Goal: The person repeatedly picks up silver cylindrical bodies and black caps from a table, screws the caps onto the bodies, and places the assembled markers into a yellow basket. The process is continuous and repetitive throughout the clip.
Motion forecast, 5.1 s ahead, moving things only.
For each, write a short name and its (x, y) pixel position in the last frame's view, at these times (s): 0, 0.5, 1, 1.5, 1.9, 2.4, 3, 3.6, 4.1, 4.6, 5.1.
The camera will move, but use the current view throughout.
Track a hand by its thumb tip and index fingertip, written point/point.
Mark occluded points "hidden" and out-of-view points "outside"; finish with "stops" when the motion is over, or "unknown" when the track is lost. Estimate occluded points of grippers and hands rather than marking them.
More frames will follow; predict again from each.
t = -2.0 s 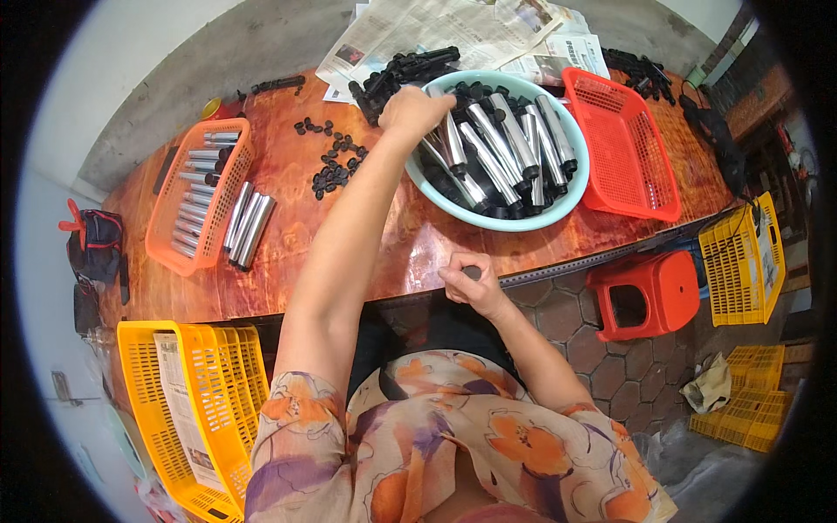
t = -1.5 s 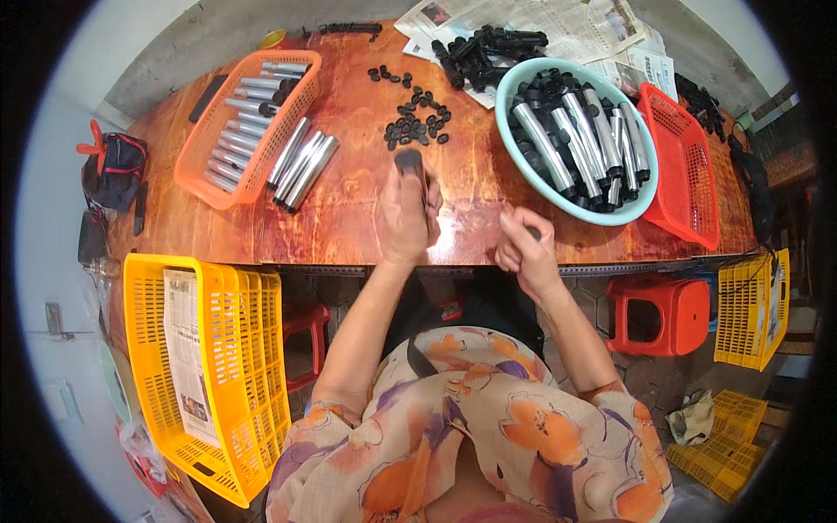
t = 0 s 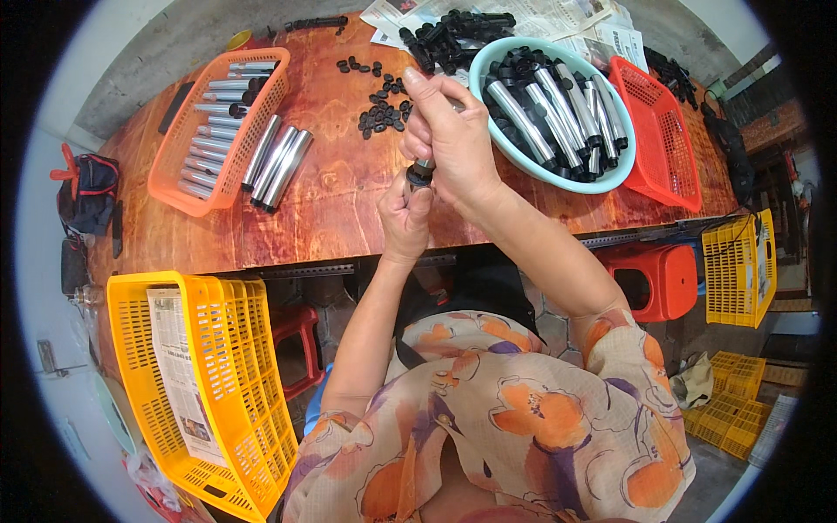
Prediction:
grey metal rod tool: (438, 131) (432, 137) (430, 142) (448, 138) (538, 192) (521, 227) (520, 228) (522, 219) (515, 219) (453, 131) (439, 137)
silver tube with black cap: (417, 186) (419, 189) (428, 207) (431, 203) (357, 177) (293, 158) (295, 169) stops
silver tube with black button: (519, 122) (519, 122) (519, 122) (519, 122) (519, 122) (519, 122) (525, 132) (516, 101) (417, 172) (425, 185) (422, 187)
round black end cap: hidden hidden hidden hidden hidden hidden hidden (481, 51) (412, 153) (425, 173) (422, 176)
left hand: (427, 185)/(427, 187) (439, 183)/(426, 189) (453, 197)/(440, 208) (453, 197)/(439, 202) (366, 190)/(345, 182) (298, 169)/(293, 163) (529, 107)/(503, 77) (496, 48)/(497, 51) (417, 150)/(426, 144) (431, 185)/(433, 173) (425, 186)/(429, 180)
right hand: (417, 74)/(427, 105) (390, 106)/(405, 138) (386, 132)/(411, 161) (407, 114)/(433, 142) (532, 141)/(541, 176) (510, 194)/(517, 216) (511, 194)/(521, 220) (504, 203)/(512, 224) (499, 185)/(510, 210) (458, 51)/(478, 96) (429, 67)/(449, 101)

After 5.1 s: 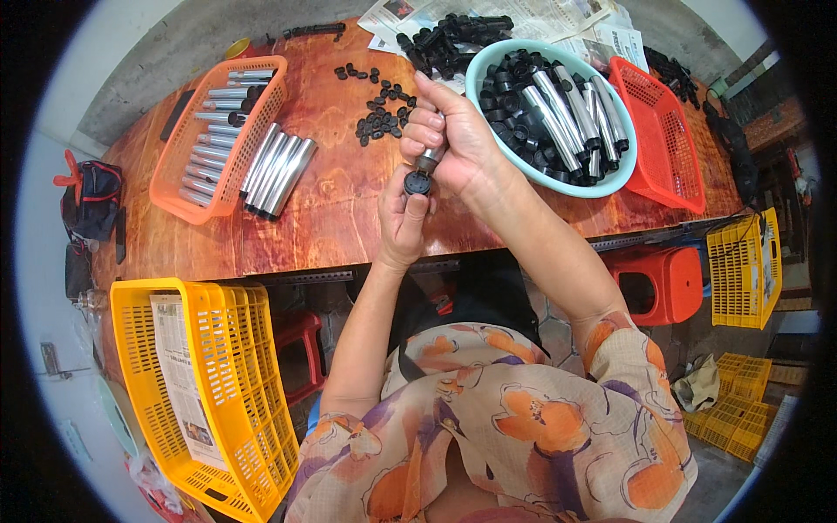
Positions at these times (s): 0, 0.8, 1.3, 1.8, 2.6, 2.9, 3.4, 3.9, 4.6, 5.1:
grey metal rod tool: (433, 144) (428, 144) (430, 139) (434, 122) (429, 139) (454, 150) (460, 158) (454, 152) (434, 121) (477, 176)
silver tube with black button: (417, 195) (414, 193) (415, 191) (418, 189) (425, 206) (437, 215) (434, 219) (432, 217) (428, 187) (414, 216)
round black end cap: (417, 183) (414, 182) (417, 181) (418, 176) (430, 197) (447, 213) (444, 215) (443, 210) (435, 164) (413, 164)
left hand: (419, 194)/(425, 187) (413, 192)/(427, 179) (416, 191)/(429, 166) (417, 188)/(429, 162) (452, 214)/(448, 192) (464, 210)/(453, 209) (468, 211)/(459, 206) (467, 226)/(454, 209) (452, 187)/(441, 205) (402, 192)/(432, 219)
right hand: (422, 72)/(442, 107) (416, 70)/(440, 106) (413, 69)/(436, 103) (392, 82)/(411, 111) (378, 144)/(407, 163) (407, 155)/(441, 174) (414, 166)/(438, 182) (414, 151)/(442, 169) (389, 96)/(410, 122) (432, 139)/(422, 152)

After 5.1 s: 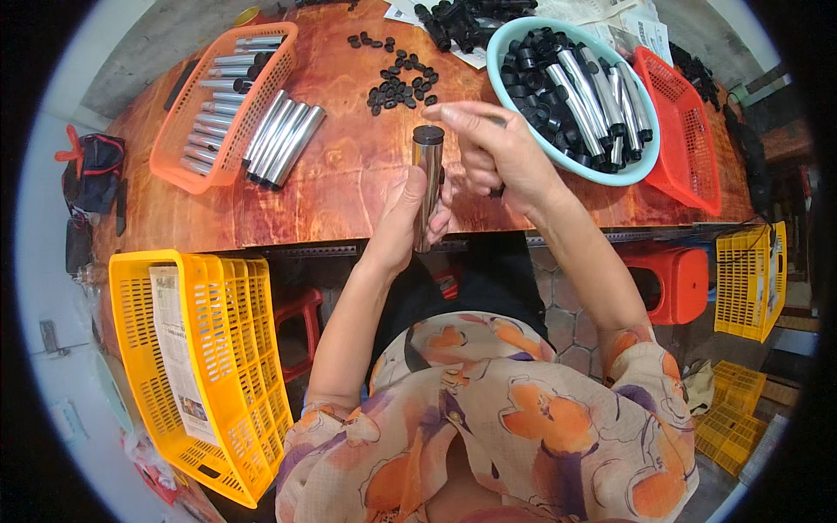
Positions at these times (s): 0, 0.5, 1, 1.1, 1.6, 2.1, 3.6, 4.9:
grey metal rod tool: (497, 150) (508, 159) (519, 163) (521, 162) (526, 190) (510, 233) (494, 236) (482, 229)
silver tube with black button: (426, 190) (438, 222) (439, 221) (443, 231) (440, 246) (433, 241) (410, 233) (415, 239)
round black end cap: (428, 135) (451, 151) (455, 157) (462, 167) (459, 209) (447, 233) (445, 212) (436, 213)
left hand: (414, 163)/(445, 194) (417, 181)/(459, 226) (427, 183)/(458, 203) (438, 190)/(465, 208) (433, 234)/(464, 227) (435, 252)/(450, 218) (412, 214)/(426, 211) (407, 208)/(423, 218)
right hand: (451, 108)/(438, 122) (462, 147)/(445, 146) (471, 159)/(454, 153) (468, 163)/(453, 155) (479, 224)/(456, 194) (463, 251)/(454, 214) (460, 233)/(457, 195) (450, 224)/(442, 192)

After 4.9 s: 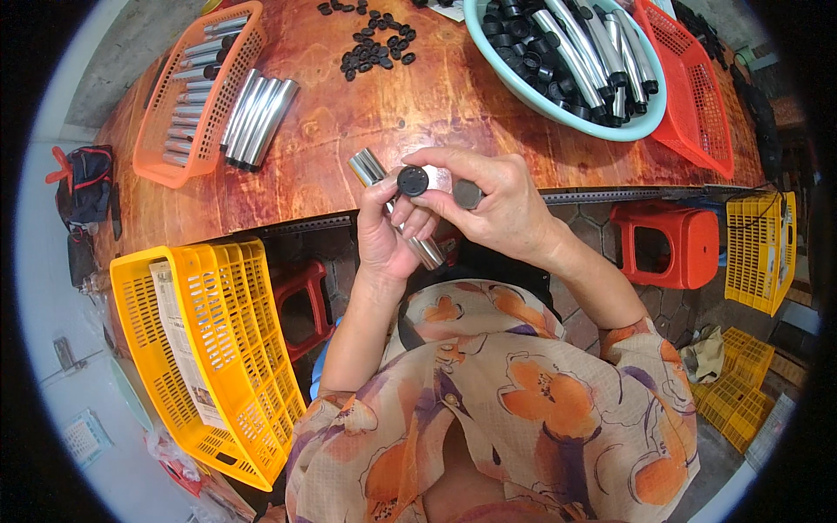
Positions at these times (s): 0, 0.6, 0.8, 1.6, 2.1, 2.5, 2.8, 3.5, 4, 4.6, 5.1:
grey metal rod tool: (467, 195) (499, 157) (489, 165) (469, 242) (474, 234) (484, 256) (501, 276) (461, 217) (441, 88) (398, 86) (400, 82)
silver tube with black button: (396, 209) (410, 213) (414, 218) (403, 183) (403, 178) (397, 227) (413, 270) (390, 171) (386, 153) (388, 150) (389, 146)
round black end cap: (413, 180) (432, 157) (426, 172) (352, 130) (342, 134) (342, 131) (343, 128) (345, 122) (382, 142) (385, 139) (386, 135)
left hand: (385, 176)/(404, 185) (393, 200)/(433, 193) (409, 203)/(440, 204) (336, 169)/(393, 133) (265, 134)/(342, 93) (329, 164)/(437, 142) (338, 282)/(454, 229) (316, 132)/(366, 113) (380, 156)/(403, 125) (381, 159)/(396, 133) (384, 150)/(400, 131)
right hand: (431, 191)/(418, 157) (441, 179)/(425, 147) (440, 192)/(421, 159) (434, 253)/(442, 224) (439, 231)/(450, 212) (447, 265)/(448, 237) (471, 305)/(466, 305) (428, 227)/(432, 204) outside/(463, 44) outside/(401, 38) outside/(388, 27)

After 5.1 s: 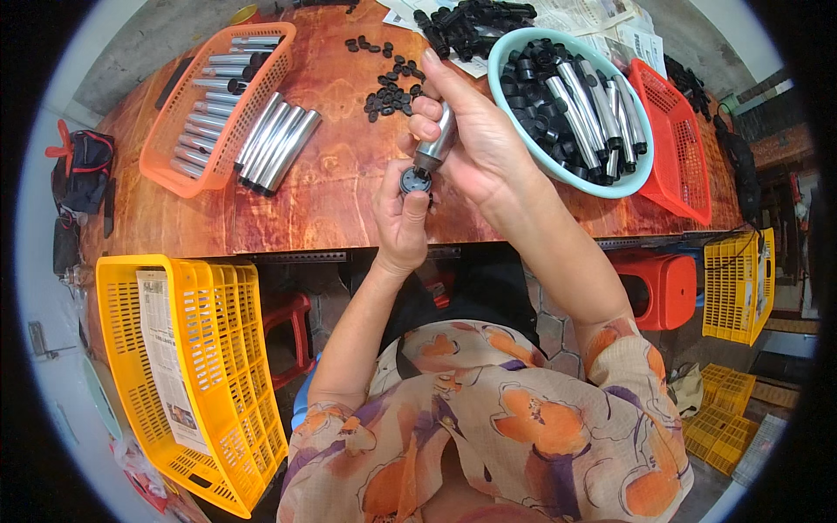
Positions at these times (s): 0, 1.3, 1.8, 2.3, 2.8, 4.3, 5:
grey metal rod tool: (438, 135) (456, 134) (448, 142) (449, 130) (448, 132) (455, 126) (456, 123)
left hand: (419, 195)/(424, 178) (439, 185)/(435, 169) (440, 191)/(433, 171) (446, 175)/(431, 161) (439, 182)/(434, 163) (425, 179)/(433, 159) (431, 176)/(438, 158)
right hand: (434, 55)/(434, 82) (464, 60)/(459, 87) (444, 62)/(441, 94) (414, 97)/(424, 116) (410, 114)/(425, 124) (460, 51)/(463, 84) (458, 47)/(469, 85)

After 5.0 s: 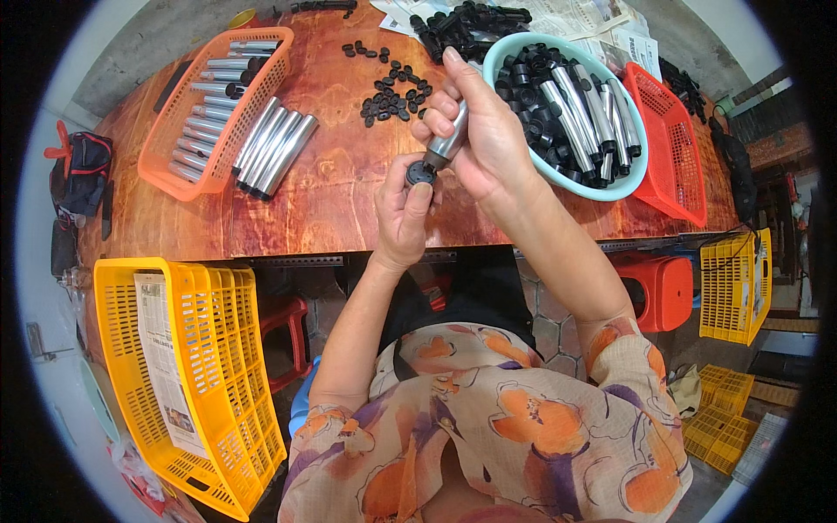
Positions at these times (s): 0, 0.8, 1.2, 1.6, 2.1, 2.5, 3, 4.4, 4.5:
grey metal rod tool: (451, 128) (451, 136) (452, 133) (444, 168) (460, 175) (463, 169) (465, 172) (538, 209) (537, 209)
silver tube with black button: (420, 184) (420, 188) (427, 187) (429, 215) (443, 214) (440, 212) (429, 218) (300, 157) (301, 155)
round black end cap: (421, 174) (423, 174) (428, 173) (441, 190) (454, 207) (454, 203) (438, 212) hidden hidden
left hand: (426, 181)/(433, 163) (442, 176)/(425, 157) (452, 176)/(424, 155) (460, 223)/(452, 198) (470, 213)/(454, 212) (466, 207)/(447, 223) (448, 210)/(430, 230) (307, 170)/(310, 157) (308, 167)/(312, 155)
right hand: (453, 54)/(464, 90) (429, 71)/(437, 111) (416, 86)/(427, 119) (389, 162)/(417, 187) (414, 159)/(439, 190) (412, 141)/(440, 176) (409, 161)/(431, 187) (534, 169)/(538, 190) (533, 170)/(537, 192)

